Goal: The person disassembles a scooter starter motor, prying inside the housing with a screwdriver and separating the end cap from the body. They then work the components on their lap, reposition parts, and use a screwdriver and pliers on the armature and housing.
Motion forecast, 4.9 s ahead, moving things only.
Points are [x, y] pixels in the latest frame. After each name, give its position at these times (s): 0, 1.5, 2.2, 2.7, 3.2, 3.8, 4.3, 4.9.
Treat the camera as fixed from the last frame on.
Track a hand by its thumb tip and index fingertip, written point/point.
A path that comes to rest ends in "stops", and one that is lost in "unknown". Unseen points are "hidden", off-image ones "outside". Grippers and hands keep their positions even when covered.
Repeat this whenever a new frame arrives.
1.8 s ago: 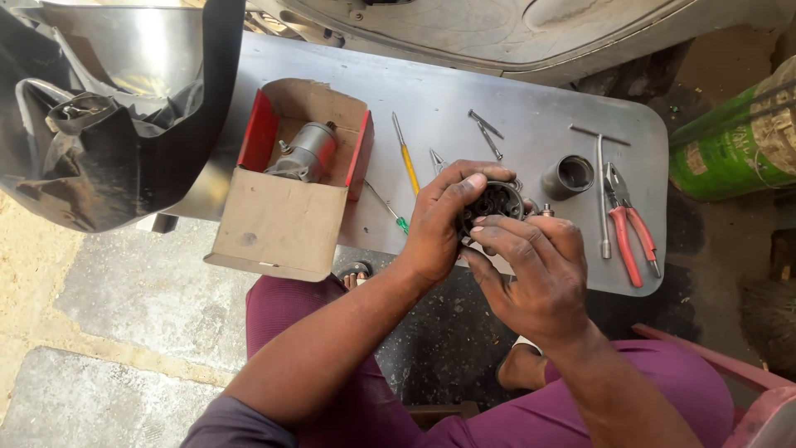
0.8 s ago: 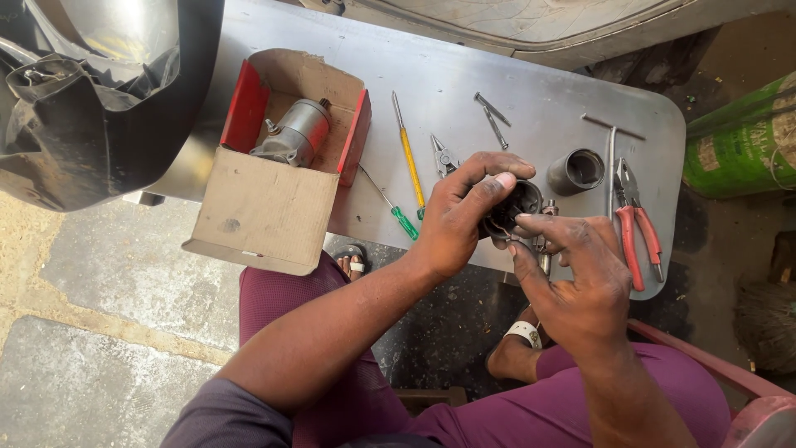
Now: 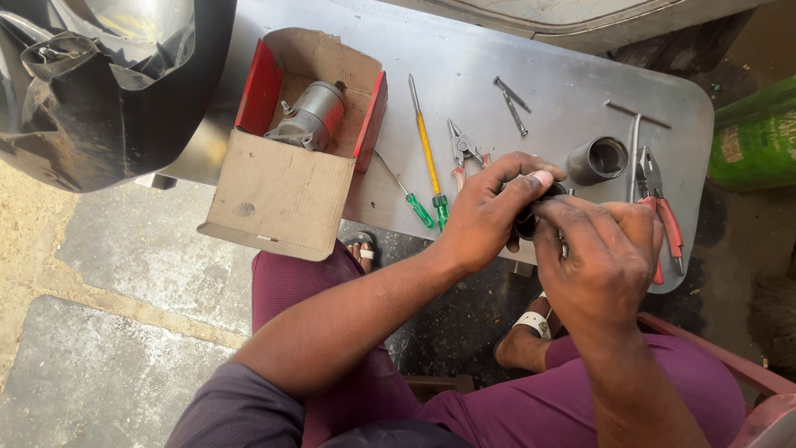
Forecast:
round metal starter motor end cap with brushes: [532, 212] [530, 214] [525, 210] [525, 217] [519, 221] stops
left hand: [538, 174]/[558, 179] [539, 178]/[558, 177] [534, 176]/[554, 178] [539, 182]/[559, 184] [526, 181]/[550, 186] [532, 183]/[551, 188] [537, 186]/[552, 191] [534, 190]/[544, 192]
right hand: [541, 219]/[545, 206] [539, 222]/[544, 205] [533, 225]/[542, 205] [540, 240]/[550, 214] [526, 232]/[531, 211] [527, 234]/[526, 212] [529, 232]/[526, 211] [519, 225]/[530, 218]

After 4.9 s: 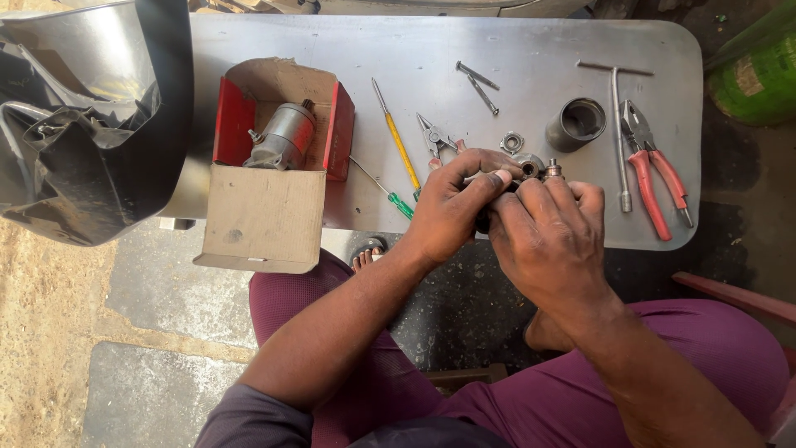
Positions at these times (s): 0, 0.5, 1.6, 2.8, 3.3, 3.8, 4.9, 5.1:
round metal starter motor end cap with brushes: [493, 207] [489, 209] [513, 180] [507, 169] [514, 173] [516, 180] [526, 185] [529, 187]
left hand: [500, 174]/[513, 173] [496, 172]/[512, 177] [481, 222]/[501, 176] [468, 207]/[494, 172] [467, 206]/[497, 178] [470, 215]/[498, 181] [484, 218]/[512, 189] [485, 220]/[516, 191]
right hand: [492, 210]/[500, 202] [495, 227]/[494, 207] [501, 216]/[519, 188] [525, 210]/[546, 184] [557, 209]/[540, 194] [548, 200]/[547, 173] [536, 209]/[548, 179] [537, 207]/[541, 186]

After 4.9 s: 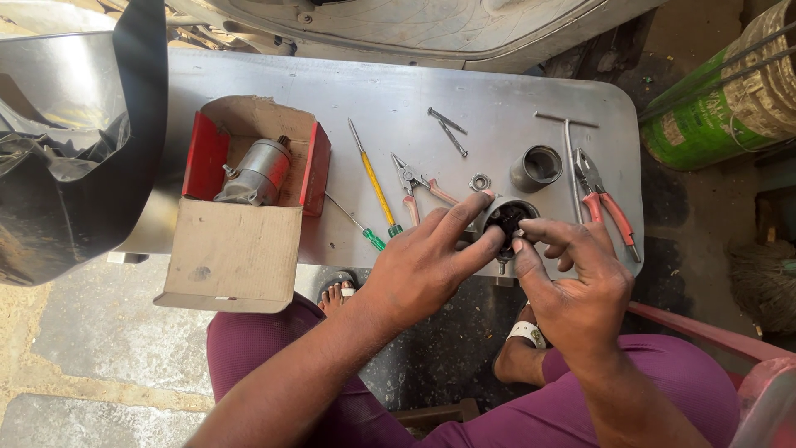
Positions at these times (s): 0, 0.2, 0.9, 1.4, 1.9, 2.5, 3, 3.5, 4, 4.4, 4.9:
round metal starter motor end cap with brushes: [509, 225] [512, 227] [511, 227] [514, 227] [512, 223] [509, 220] [512, 218] [524, 227] [512, 241] [508, 248] [504, 239]
left hand: [469, 256]/[497, 229] [470, 258]/[500, 230] [473, 268]/[499, 238] [468, 268]/[498, 239] [470, 263]/[499, 234] [458, 249]/[493, 222] [460, 241]/[498, 217] [482, 248]/[516, 216] [493, 283]/[521, 198] [495, 287]/[519, 205] [497, 277]/[510, 199]
right hand: [518, 247]/[529, 220] [519, 246]/[524, 226] [506, 253]/[543, 236] [507, 251]/[535, 237] [507, 241]/[538, 237] [515, 244]/[552, 222] [517, 249]/[529, 226] [515, 254]/[527, 228] [507, 260]/[517, 236] [504, 262]/[507, 241] [505, 260]/[510, 253]

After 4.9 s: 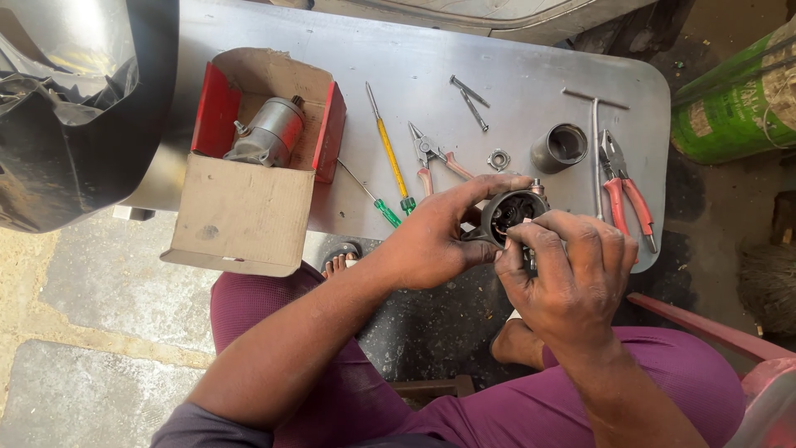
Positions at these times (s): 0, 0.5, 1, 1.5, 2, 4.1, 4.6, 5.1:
round metal starter motor end cap with brushes: [514, 218] [514, 219] [504, 222] [453, 186] [349, 105] [447, 183] [459, 191] [467, 207]
long yellow screwdriver with green handle: [393, 162] [393, 162] [393, 162] [393, 162] [393, 162] hidden [596, 317] [565, 320]
left hand: [503, 256]/[524, 177] [498, 260]/[520, 184] [499, 268]/[520, 184] [408, 143]/[471, 149] [277, 80]/[328, 41] [407, 126]/[467, 148] [422, 145]/[480, 162] [444, 156]/[491, 183]
right hand: [512, 240]/[518, 233] [500, 245]/[511, 248] [504, 254]/[548, 264] [571, 190]/[587, 182] [449, 261]/[423, 238] unknown

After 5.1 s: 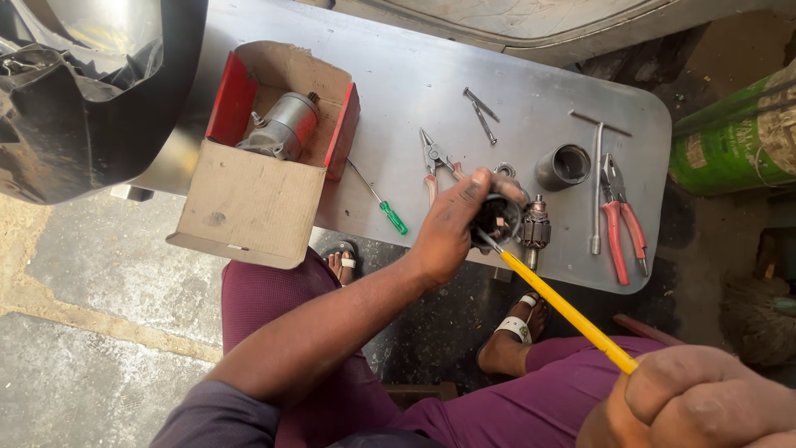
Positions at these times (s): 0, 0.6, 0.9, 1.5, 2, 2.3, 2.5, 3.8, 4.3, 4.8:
round metal starter motor end cap with brushes: [495, 220] [494, 226] [496, 233] [503, 230] [507, 240] [506, 241] [508, 240] [504, 252] [505, 253] [499, 243]
long yellow screwdriver with green handle: [597, 336] [586, 325] [590, 322] [718, 340] [631, 307] [627, 295] [625, 288] hidden hidden hidden
left hand: [478, 169]/[519, 199] [487, 176]/[519, 211] [494, 183]/[522, 221] [492, 170]/[529, 217] [490, 173]/[532, 230] [492, 174]/[534, 231] [494, 175]/[535, 232] [497, 180]/[536, 247] [498, 182]/[534, 247] [488, 181]/[526, 235]
right hand: [679, 420]/outside [664, 433]/[697, 442] outside/[690, 446] [638, 314]/[633, 298] [495, 266]/[503, 249] [499, 262]/[507, 249] [501, 258]/[510, 249] unknown

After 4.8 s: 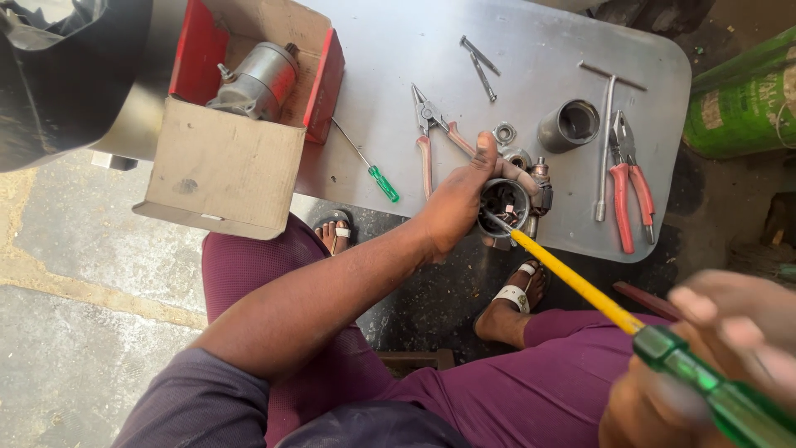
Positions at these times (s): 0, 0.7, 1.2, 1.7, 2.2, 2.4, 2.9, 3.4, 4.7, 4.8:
long yellow screwdriver with green handle: hidden [638, 235] [637, 231] [630, 230] [660, 253] [542, 232] [531, 222] [530, 218] [769, 213] [771, 251]
left hand: [487, 137]/[532, 197] [474, 126]/[528, 184] [473, 125]/[525, 182] [473, 126]/[523, 184] [473, 128]/[525, 188] [473, 129]/[526, 186] [473, 128]/[527, 190] [484, 129]/[522, 192] [489, 131]/[540, 196] [504, 154]/[541, 187]

